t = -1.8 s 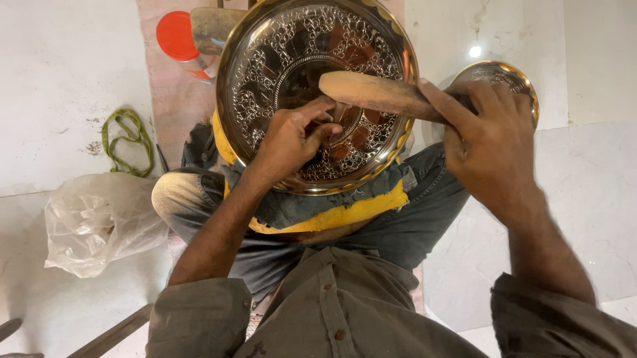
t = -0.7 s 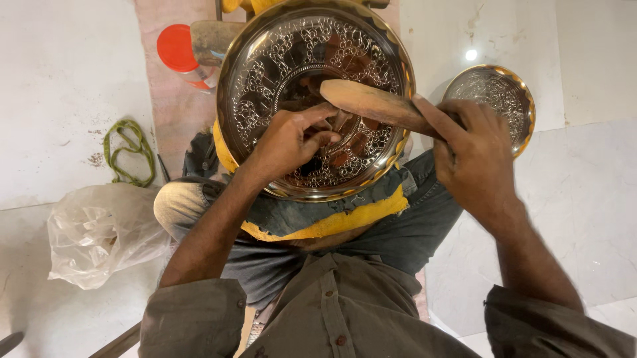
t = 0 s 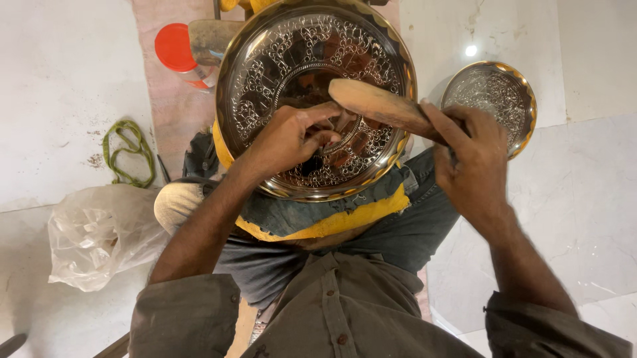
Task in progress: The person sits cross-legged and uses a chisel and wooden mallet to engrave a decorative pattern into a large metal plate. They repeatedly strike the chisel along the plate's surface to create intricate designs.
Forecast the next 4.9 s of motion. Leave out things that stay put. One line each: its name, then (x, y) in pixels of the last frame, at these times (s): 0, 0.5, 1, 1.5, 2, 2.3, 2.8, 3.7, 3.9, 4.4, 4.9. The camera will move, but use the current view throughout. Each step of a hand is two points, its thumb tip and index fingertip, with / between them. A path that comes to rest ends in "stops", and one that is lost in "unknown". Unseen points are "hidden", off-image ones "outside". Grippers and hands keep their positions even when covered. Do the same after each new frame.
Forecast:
wooden mallet: (386, 107) (403, 96) (419, 99) (394, 120) (411, 114) (425, 110) (395, 125) (404, 129) (402, 130) (428, 125) (412, 129)
left hand: (334, 139)/(347, 111) (334, 140)/(350, 109) (341, 141)/(356, 111) (340, 142)/(357, 112) (341, 144)/(360, 112) (343, 145)/(361, 112) (340, 144)/(357, 114) stops
right hand: (437, 142)/(425, 103) (430, 144)/(439, 101) (431, 151)/(445, 111) (436, 159)/(431, 122) (431, 160)/(446, 120) (429, 163)/(443, 132) (434, 170)/(432, 134) (428, 172)/(437, 137) (432, 174)/(438, 141) (423, 171)/(442, 139) (421, 174)/(431, 145)

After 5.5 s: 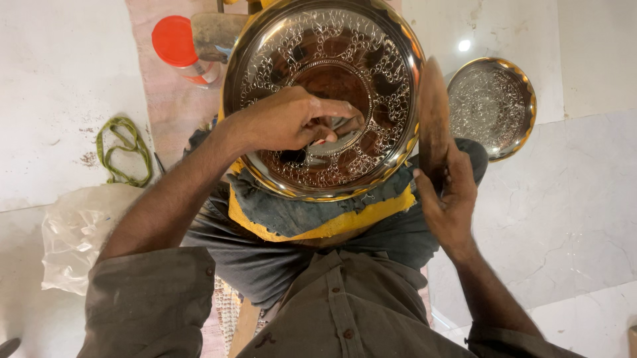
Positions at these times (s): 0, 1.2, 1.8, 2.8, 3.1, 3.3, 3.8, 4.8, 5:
wooden mallet: (433, 121) (399, 133) (397, 134) (433, 124) (397, 133) (397, 134) (407, 133) (397, 138) (403, 132)
small metal chisel: (346, 126) (345, 127) (344, 127) (343, 124) (343, 124) (343, 124) (343, 122) (341, 115) (310, 101)
left hand: (328, 135)/(360, 115) (323, 133)/(361, 111) (322, 132)/(362, 109) (321, 132)/(358, 109) (322, 132)/(357, 108) (321, 129)/(358, 108) (319, 128)/(355, 112) (328, 124)/(357, 97) (312, 106)/(321, 77)
right hand: (418, 175)/(440, 138) (425, 176)/(431, 144) (425, 177)/(427, 145) (418, 175)/(440, 141) (425, 178)/(429, 146) (425, 177)/(431, 146) (423, 175)/(433, 142) (418, 184)/(425, 147) (416, 181)/(431, 144)

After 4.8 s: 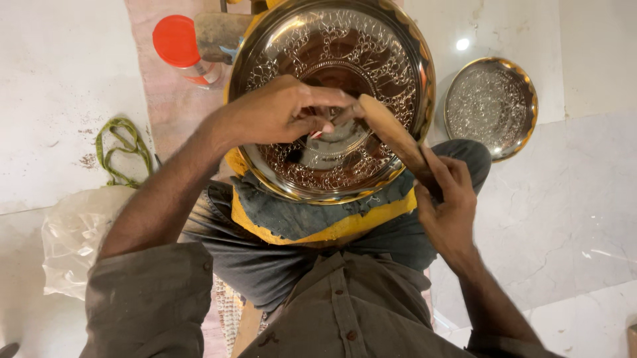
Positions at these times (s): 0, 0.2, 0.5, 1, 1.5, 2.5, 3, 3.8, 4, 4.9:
wooden mallet: (398, 139) (405, 133) (387, 130) (379, 117) (373, 106) (365, 89) (365, 103) (366, 101) (366, 101) (385, 107)
small metal chisel: (342, 116) (312, 102) (303, 124) (330, 122) (327, 122) (329, 122) (332, 122) (335, 122) (336, 123) (341, 124)
left hand: (329, 125)/(359, 99) (313, 107)/(323, 78) (311, 140)/(310, 110) (334, 143)/(334, 109) (327, 140)/(329, 106) (330, 141)/(331, 107) (332, 139)/(336, 105) (333, 138)/(338, 109) (333, 139)/(341, 105) (335, 139)/(350, 107)
right hand: (419, 185)/(426, 148) (417, 182)/(432, 145) (416, 175)/(424, 135) (417, 155)/(414, 117) (419, 141)/(409, 103) (420, 140)/(412, 89) (429, 136)/(410, 96) (423, 140)/(409, 98) (423, 142)/(410, 102) (433, 152)/(428, 110)

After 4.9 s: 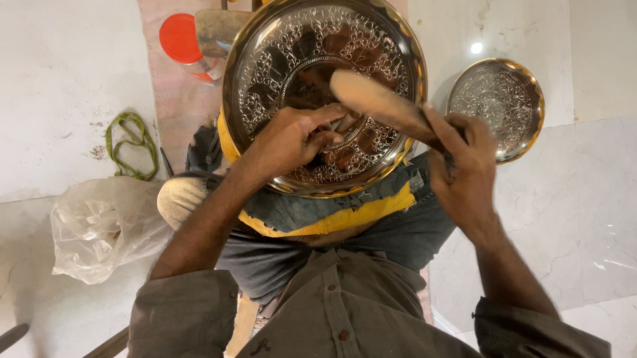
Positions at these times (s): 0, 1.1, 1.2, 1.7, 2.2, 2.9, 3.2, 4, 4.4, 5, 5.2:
wooden mallet: (388, 106) (387, 115) (409, 102) (416, 104) (396, 118) (399, 125) (402, 122) (407, 63) (365, 100) (410, 65) (392, 76)
small metal chisel: (343, 122) (345, 126) (346, 124) (348, 126) (348, 127) (350, 129) (352, 128) (328, 116) (326, 121) (332, 118) (332, 118)
left hand: (337, 138)/(353, 106) (342, 141)/(359, 111) (342, 142)/(359, 112) (336, 140)/(361, 111) (335, 141)/(363, 110) (337, 140)/(365, 113) (337, 138)/(362, 113) (328, 136)/(331, 98) (325, 137)/(332, 101) (327, 139)/(339, 101) (323, 138)/(339, 103)
right hand: (436, 153)/(430, 109) (433, 157)/(426, 116) (429, 157)/(440, 110) (434, 160)/(444, 122) (436, 164)/(435, 124) (436, 169)/(435, 132) (437, 172)/(440, 133) (431, 129)/(436, 74) (425, 126)/(416, 83) (417, 123)/(428, 81) (425, 132)/(429, 81)

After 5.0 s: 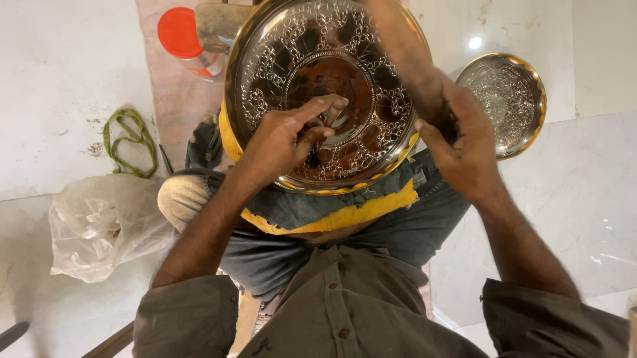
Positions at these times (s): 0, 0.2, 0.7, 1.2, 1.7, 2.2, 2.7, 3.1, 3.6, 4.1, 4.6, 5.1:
wooden mallet: (412, 60) (393, 71) (419, 69) (379, 106) (382, 72) (373, 98) (401, 78) (388, 117) (400, 124) (395, 127) (419, 91) (429, 89)
small metal chisel: (332, 114) (333, 114) (336, 116) (322, 114) (319, 116) (321, 118) (324, 117) (306, 106) (357, 137) stops
left hand: (328, 136)/(340, 97) (323, 134)/(340, 99) (328, 138)/(342, 100) (322, 137)/(325, 98) (317, 137)/(319, 97) (318, 135)/(325, 94) (319, 136)/(330, 99) (318, 128)/(315, 85) (352, 158)/(364, 123) (353, 156)/(357, 119) stops
right hand: (418, 119)/(430, 77) (427, 127)/(431, 76) (426, 133)/(440, 85) (435, 143)/(416, 103) (427, 124)/(422, 71) (441, 122)/(420, 85) (435, 133)/(440, 84) (437, 158)/(430, 118) (439, 169)/(438, 128) (441, 162)/(433, 127) (441, 150)/(451, 99) (439, 148)/(450, 101)

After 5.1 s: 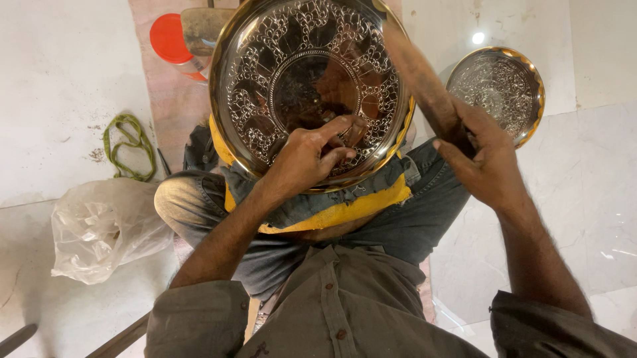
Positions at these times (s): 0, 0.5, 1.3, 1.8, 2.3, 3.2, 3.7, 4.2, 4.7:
wooden mallet: (424, 86) (439, 91) (412, 127) (432, 125) (461, 116) (424, 138) (433, 136) (420, 142) (455, 143)
small metal chisel: (354, 133) (357, 134) (361, 138) (363, 138) (364, 141) (365, 146) (361, 145) (363, 146) (365, 147)
left hand: (351, 154)/(356, 117) (354, 153)/(363, 117) (356, 156)/(370, 119) (355, 158)/(370, 125) (358, 162)/(377, 127) (352, 159)/(383, 133) (351, 163)/(371, 132) (354, 162)/(372, 136) (355, 162)/(384, 136)
right hand: (436, 145)/(445, 98) (441, 147)/(453, 113) (459, 161)/(453, 125) (446, 162)/(456, 125) (441, 166)/(458, 130) (440, 177)/(450, 140) (445, 183)/(460, 142) (441, 181)/(452, 146) (436, 179)/(454, 144)

